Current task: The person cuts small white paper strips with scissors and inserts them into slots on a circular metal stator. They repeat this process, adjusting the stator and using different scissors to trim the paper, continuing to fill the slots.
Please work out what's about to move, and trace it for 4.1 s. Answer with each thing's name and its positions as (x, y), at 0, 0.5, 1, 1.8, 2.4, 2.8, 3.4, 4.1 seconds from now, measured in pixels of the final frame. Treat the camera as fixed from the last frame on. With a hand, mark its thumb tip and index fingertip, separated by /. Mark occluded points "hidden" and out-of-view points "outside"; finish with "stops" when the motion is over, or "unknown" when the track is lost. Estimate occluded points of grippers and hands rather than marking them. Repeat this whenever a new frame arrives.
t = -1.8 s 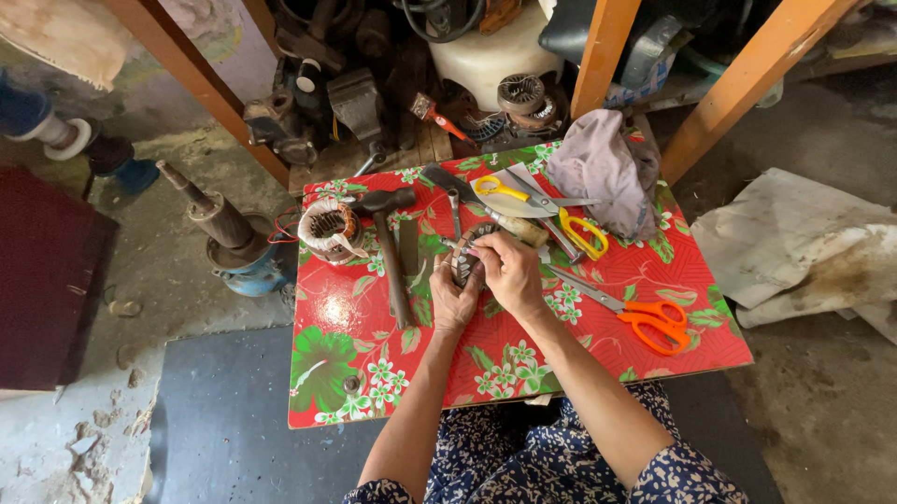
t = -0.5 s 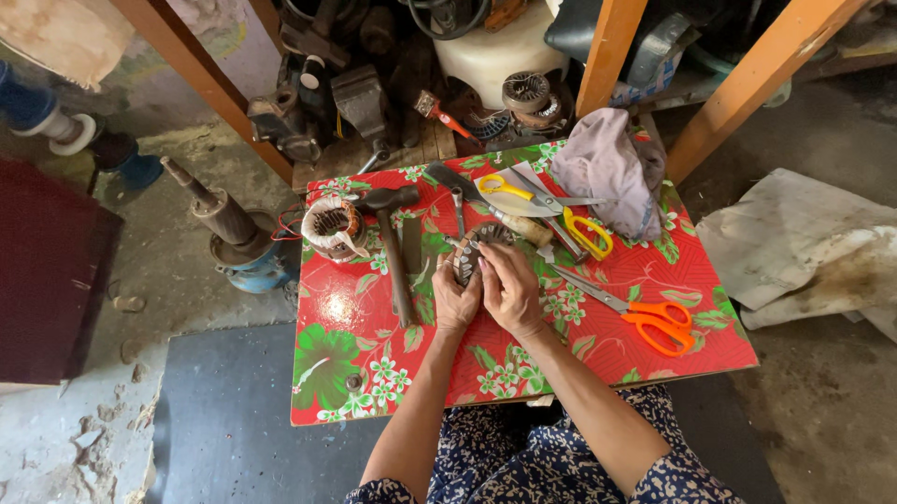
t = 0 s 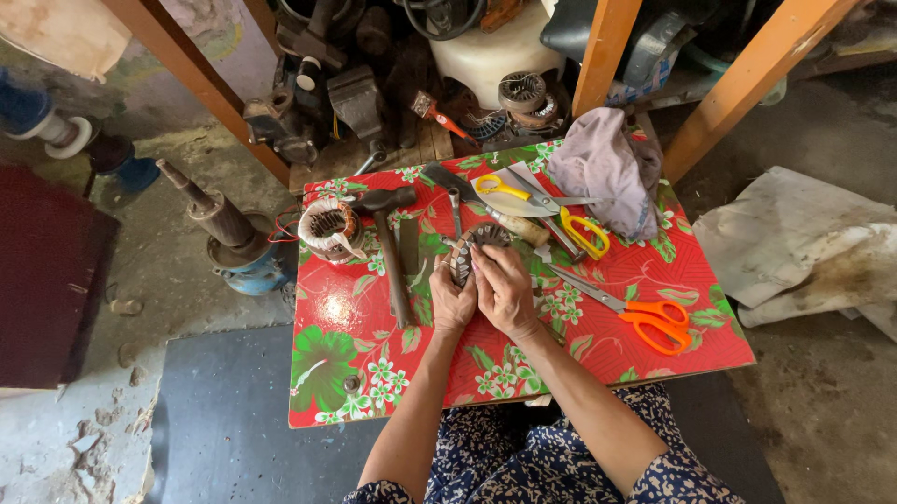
left hand: (474, 269)/(464, 254) (476, 268)/(453, 243) (473, 268)/(454, 242) (473, 268)/(457, 245) (478, 271)/(444, 237) (477, 271)/(447, 239) (523, 306)/(521, 296) (513, 286)/(514, 282)
right hand: (478, 266)/(476, 246) (481, 264)/(477, 242) (483, 268)/(474, 244) (483, 270)/(475, 246) (537, 275)/(534, 260) (513, 289)/(526, 268) (531, 278)/(540, 274) (522, 298)/(529, 292)

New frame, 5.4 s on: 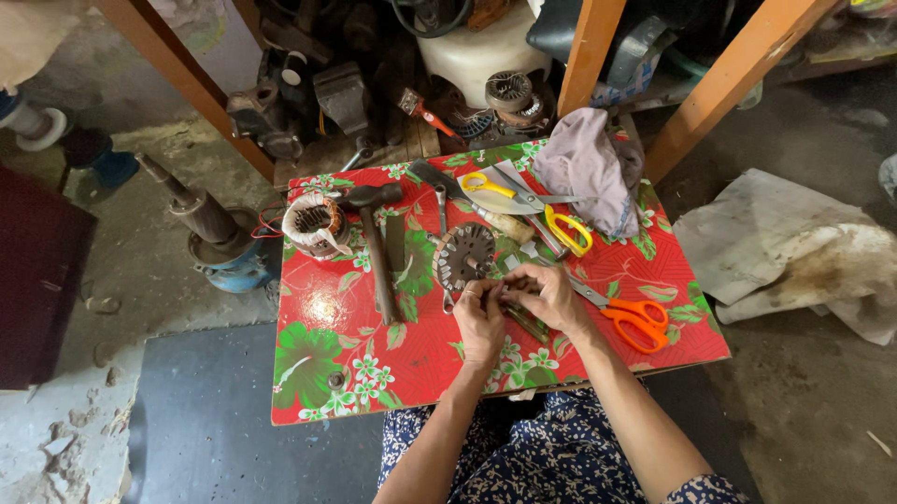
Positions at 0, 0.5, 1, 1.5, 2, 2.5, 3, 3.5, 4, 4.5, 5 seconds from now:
small white paper strip: (499, 288) (500, 287) (500, 287) (468, 242) (461, 243) stops
left hand: (495, 287)/(497, 286) (495, 287)/(498, 287) (493, 285)/(495, 284) (467, 272)/(423, 247) (464, 261)/(444, 264) (463, 263)/(444, 268) stops
right hand: (507, 296)/(505, 283) (505, 288)/(506, 289) (504, 289)/(503, 287) (472, 243)/(473, 240) (464, 240)/(467, 238) (466, 238)/(468, 238) (464, 241)/(466, 240) (466, 239)/(466, 244) (463, 242)/(461, 237) (468, 241)/(462, 241) (460, 242)/(466, 242)

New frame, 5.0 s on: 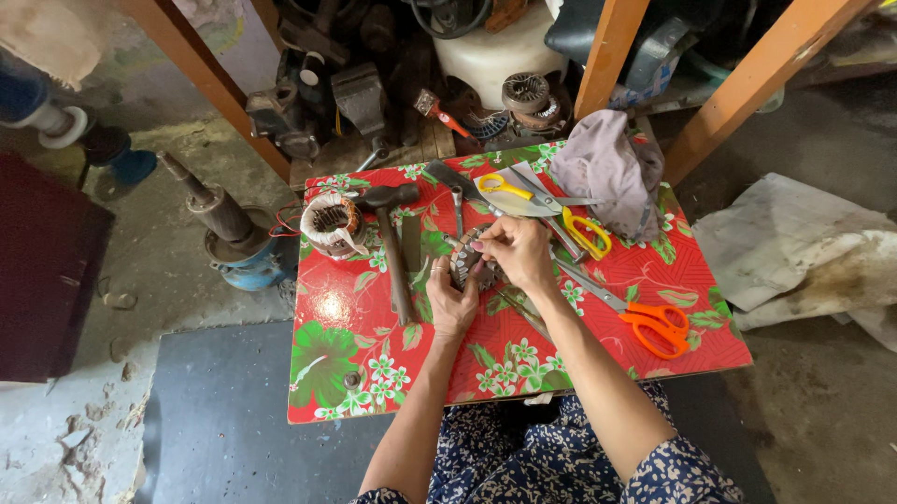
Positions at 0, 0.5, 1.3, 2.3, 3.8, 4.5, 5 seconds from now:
thin pointed metal tool: (520, 308) hidden hidden hidden (476, 238) (492, 275) (523, 311)
right hand: (477, 243)/(482, 243) (480, 241)/(483, 244) (480, 243)/(485, 246) (481, 252)/(484, 253) (482, 255)/(490, 261) (518, 269)/(521, 271) (539, 280)/(544, 277)

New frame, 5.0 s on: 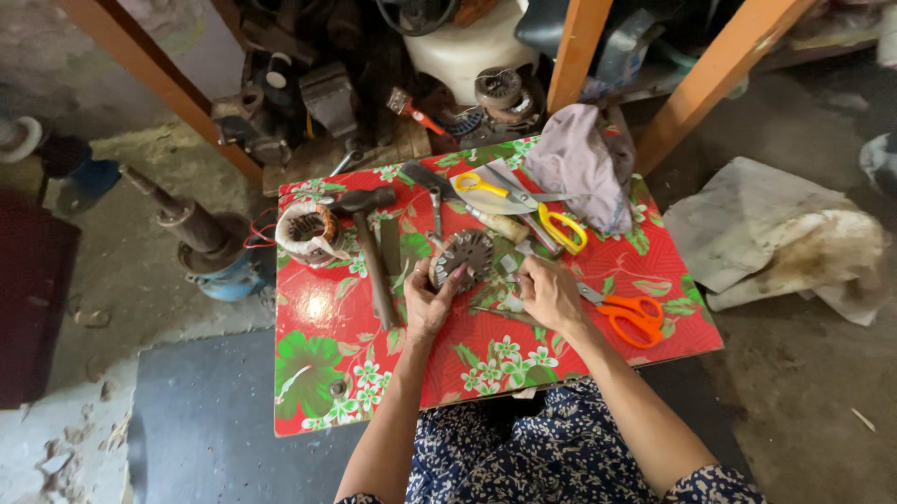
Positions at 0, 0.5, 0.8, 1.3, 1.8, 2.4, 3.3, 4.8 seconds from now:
yellow-handled scissors: (523, 199) (523, 199) (522, 203) (526, 201) (510, 250) (498, 275) (495, 289) (503, 278)
right hand: (522, 277)/(526, 274) (529, 261)/(532, 257) (538, 205)/(537, 189) (538, 223)/(529, 185) (504, 268)/(495, 258) (500, 294)/(503, 280) (501, 312)/(508, 308) (508, 294)/(517, 304)

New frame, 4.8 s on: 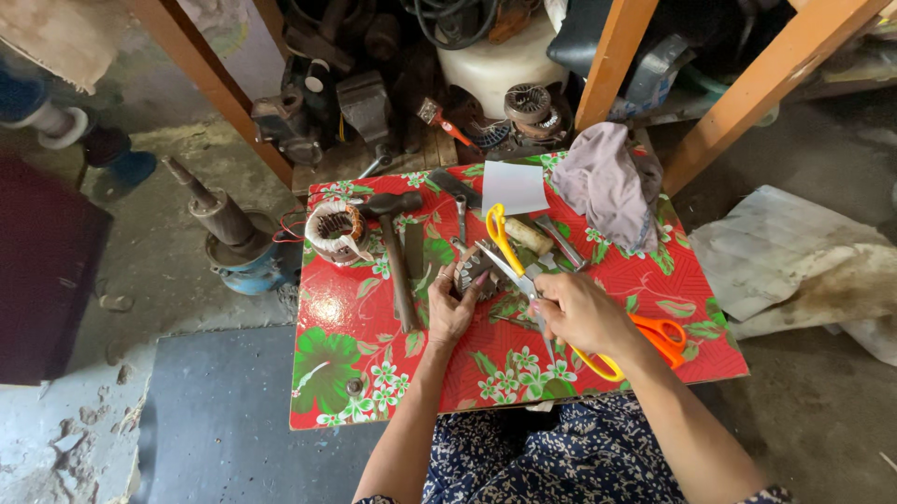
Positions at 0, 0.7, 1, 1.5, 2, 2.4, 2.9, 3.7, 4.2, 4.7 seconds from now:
yellow-handled scissors: (530, 287) (534, 278) (517, 251) (520, 196) (504, 213) (505, 225) (511, 223) (517, 227) (510, 202) (503, 206)
right hand: (535, 303)/(544, 314) (534, 289)/(534, 282) (520, 260)/(527, 255) (507, 205)/(518, 195) (493, 219)/(509, 207) (493, 233)/(501, 226) (499, 226)/(503, 206) (508, 230)/(509, 221) (497, 209)/(504, 198) (494, 212)/(500, 194)

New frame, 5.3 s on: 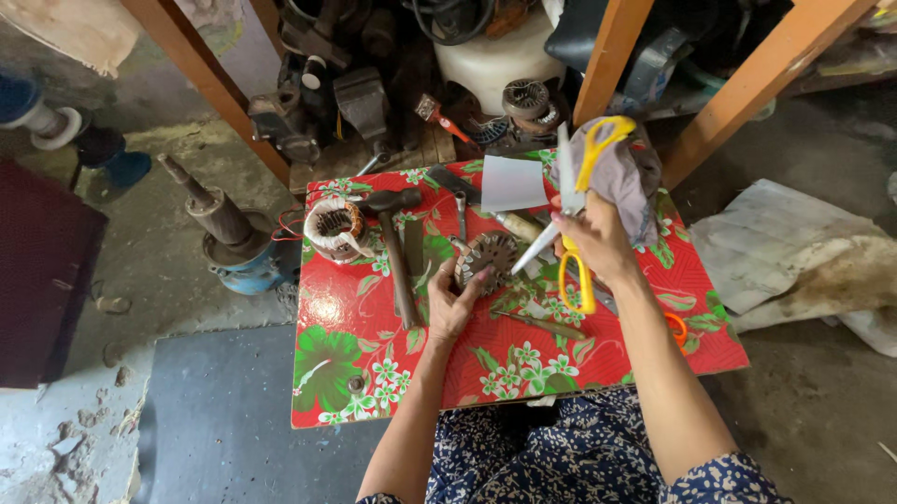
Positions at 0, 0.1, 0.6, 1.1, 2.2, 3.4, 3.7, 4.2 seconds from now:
round slotted metal stator: (486, 263) (489, 264) (497, 266) (492, 269) (509, 255) (502, 256) (500, 260) (496, 261)
yellow-handled scissors: (572, 207) (568, 226) (557, 261) (558, 259) (559, 258) (571, 258) (554, 286) (544, 293)
left hand: (481, 273)/(474, 264) (457, 260)/(466, 254) (459, 263)/(483, 244) (464, 261)/(477, 242) (515, 264)/(513, 274) (509, 272)/(525, 276) stops
right hand: (555, 217)/(555, 203) (557, 236)/(555, 228) (552, 265)/(548, 263) (552, 264)/(548, 263) (552, 265)/(550, 261) (559, 270)/(567, 265) (554, 300)/(554, 292) (544, 308)/(553, 305)

